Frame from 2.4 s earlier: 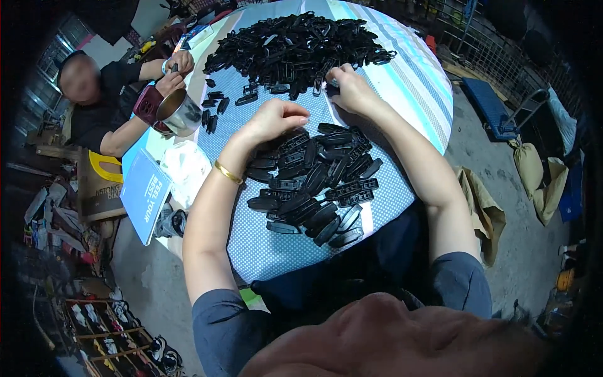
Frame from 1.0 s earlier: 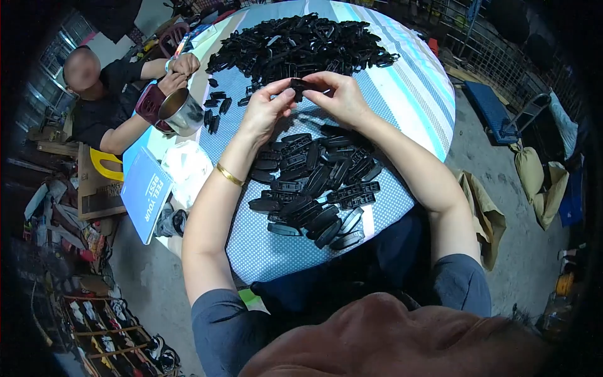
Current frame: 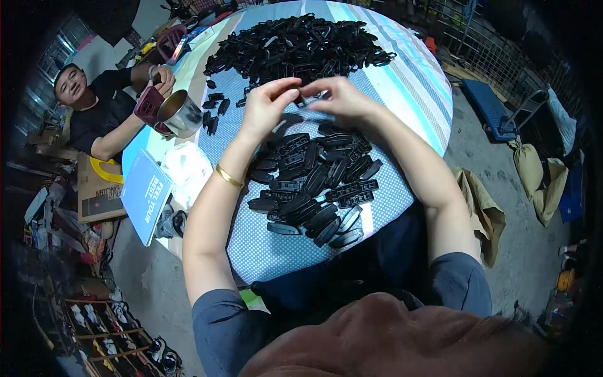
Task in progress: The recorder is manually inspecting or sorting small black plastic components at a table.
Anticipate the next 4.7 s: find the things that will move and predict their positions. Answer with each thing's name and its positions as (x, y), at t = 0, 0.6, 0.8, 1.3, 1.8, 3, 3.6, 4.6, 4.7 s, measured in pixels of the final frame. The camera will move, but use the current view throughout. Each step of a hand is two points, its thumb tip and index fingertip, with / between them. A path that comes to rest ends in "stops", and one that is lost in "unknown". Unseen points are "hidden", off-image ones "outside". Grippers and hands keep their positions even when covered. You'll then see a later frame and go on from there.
black plastic buckle insert: hidden hidden hidden hidden (283, 107) (286, 89) (292, 93) hidden hidden
black plastic buckle frame: hidden hidden hidden hidden (319, 72) (291, 90) (297, 95) hidden hidden
left hand: (294, 95)/(296, 82) (329, 140)/(335, 125) (336, 146)/(343, 129) (298, 108)/(301, 99) (287, 112)/(285, 101) (287, 98)/(284, 84) (283, 89)/(289, 80) (331, 104)/(329, 93) (330, 103)/(327, 92)
right hand: (312, 103)/(305, 88) (358, 56)/(375, 49) (339, 59)/(357, 59) (321, 73)/(331, 70) (310, 78)/(311, 65) (295, 99)/(291, 85) (287, 107)/(293, 105) (353, 80)/(352, 71) (353, 79)/(351, 71)

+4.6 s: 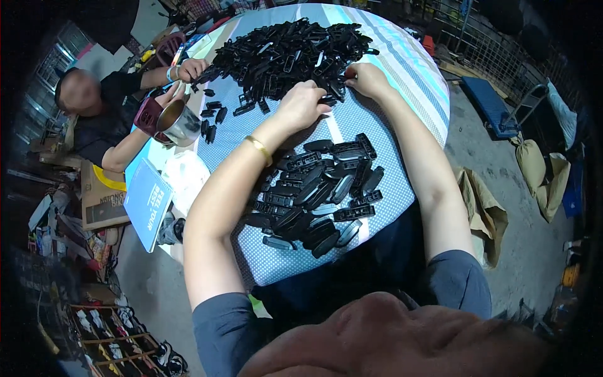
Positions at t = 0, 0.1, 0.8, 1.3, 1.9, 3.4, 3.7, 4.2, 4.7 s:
black plastic buckle insert: (327, 100) (328, 102) (282, 94) (281, 96) (282, 100) hidden hidden hidden hidden
black plastic buckle frame: (347, 78) (345, 77) (290, 97) (287, 99) (288, 102) hidden hidden hidden hidden
black plastic buckle insert: hidden hidden hidden hidden hidden (281, 113) (275, 115) (270, 110) (267, 105)
left hand: (325, 109)/(323, 99) (324, 109)/(321, 98) (283, 106)/(286, 93) (280, 102)/(280, 89) (275, 96)/(280, 87) (285, 121)/(278, 112) (282, 122)/(272, 108) (281, 118)/(273, 103) (275, 112)/(273, 100)
right hand: (348, 84)/(346, 75) (348, 83)/(345, 75) (291, 95)/(285, 89) (289, 98)/(289, 95) (285, 116)/(285, 108) (512, 261)/(523, 258) (508, 260)/(523, 261) (533, 185)/(547, 192) (487, 277)/(509, 309)

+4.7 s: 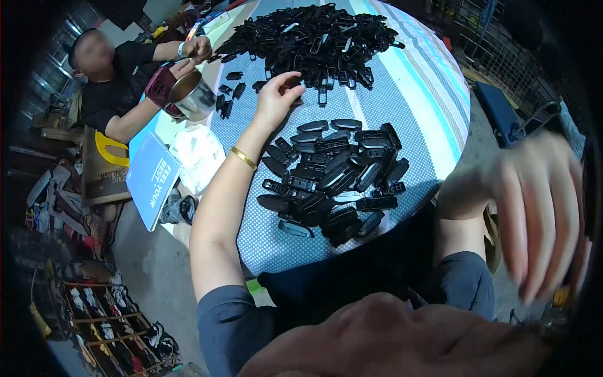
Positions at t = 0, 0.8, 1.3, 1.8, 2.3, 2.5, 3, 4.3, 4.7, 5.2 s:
black plastic buckle insert: (292, 83) (311, 74) (319, 78) (320, 80) hidden hidden hidden hidden hidden hidden
black plastic buckle insert: hidden hidden hidden hidden hidden hidden (303, 73) (313, 74) (315, 75) (320, 78)
black plastic buckle frame: hidden hidden hidden hidden hidden hidden (343, 60) (321, 79) stops
left hand: (300, 91)/(298, 79) (310, 83)/(307, 70) (313, 78)/(312, 67) (313, 78)/(316, 68) (314, 88)/(311, 83) (324, 69)/(311, 65) (303, 78)/(299, 72) (308, 81)/(309, 67) (309, 80)/(310, 66) (311, 75)/(315, 65)
right hand: (519, 280)/(531, 312) (318, 83)/(322, 73) (315, 89)/(321, 74) (316, 100)/(317, 91) (338, 84)/(344, 73) (344, 85)/(353, 77) (346, 69)/(347, 53) (320, 89)/(326, 81) (323, 86)/(328, 75) (318, 91)/(328, 81)

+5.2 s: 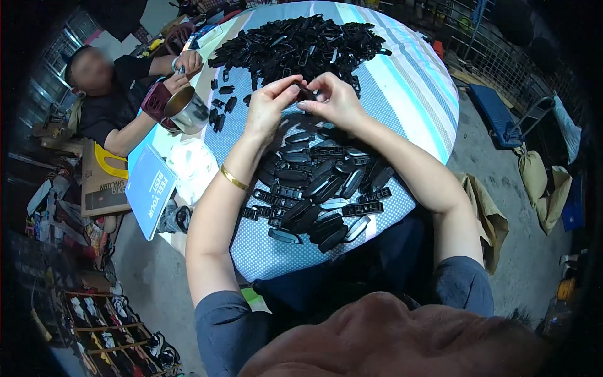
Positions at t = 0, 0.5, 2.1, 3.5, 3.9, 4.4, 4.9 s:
left hand: (295, 89)/(299, 79) (295, 93)/(298, 87) (292, 97)/(294, 84) (292, 92)/(290, 75) (293, 94)/(296, 81) (294, 87)/(299, 77) (299, 124)/(303, 114)
right hand: (303, 104)/(312, 94) (322, 96)/(318, 86) (320, 88)/(318, 79) (303, 98)/(303, 82) (306, 102)/(305, 84) (305, 99)/(309, 88) (317, 115)/(306, 111)

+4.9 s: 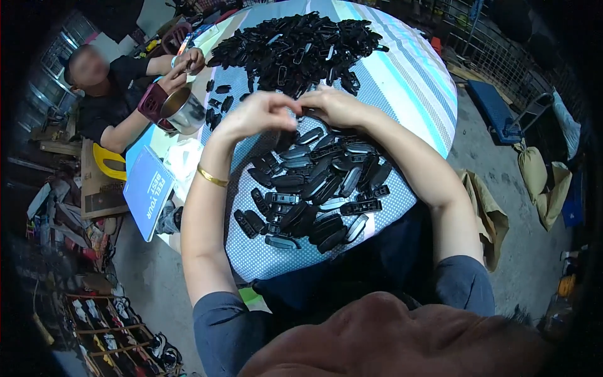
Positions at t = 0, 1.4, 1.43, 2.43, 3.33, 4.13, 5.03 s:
black plastic buckle insert: hidden hidden hidden hidden hidden (290, 89) (305, 86)
left hand: (296, 123)/(299, 112) (287, 89)/(294, 79) (289, 91)/(295, 79) (290, 90)/(295, 80) (295, 82)/(293, 74) (286, 89)/(288, 85) (298, 84)/(302, 76)
right hand: (314, 113)/(303, 109) (306, 90)/(300, 84) (306, 89)/(300, 84) (300, 98)/(300, 96) (344, 80)/(344, 72) (330, 79)/(330, 78) (308, 87)/(311, 80)

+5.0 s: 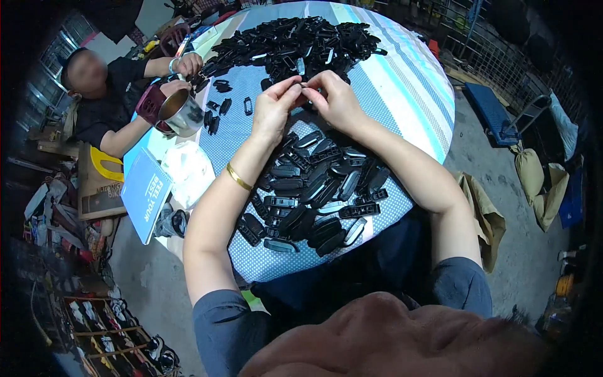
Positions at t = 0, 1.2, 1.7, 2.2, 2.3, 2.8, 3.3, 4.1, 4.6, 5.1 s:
black plastic buckle insert: hidden (284, 96) (298, 91) (301, 80) (302, 78) (305, 86) (304, 88) hidden hidden hidden
black plastic buckle frame: hidden (323, 85) (306, 82) (306, 77) (306, 76) (309, 90) (307, 91) (302, 122) stops
black plastic buckle insert: hidden hidden hidden hidden hidden hidden hidden (286, 91) (296, 86) (302, 88)
left hand: (296, 87)/(300, 79) (282, 103)/(277, 96) (291, 86)/(295, 79) (297, 87)/(297, 72) (298, 87)/(300, 73) (301, 87)/(299, 75) (294, 84)/(300, 75) (286, 98)/(286, 86) (294, 91)/(294, 81) (298, 89)/(300, 79)
right hand: (307, 90)/(310, 83) (319, 92)/(314, 77) (313, 83)/(308, 71) (310, 85)/(309, 67) (311, 84)/(309, 66) (307, 95)/(308, 81) (302, 107)/(300, 91) (309, 91)/(309, 75) (313, 83)/(306, 74) (306, 94)/(308, 81)

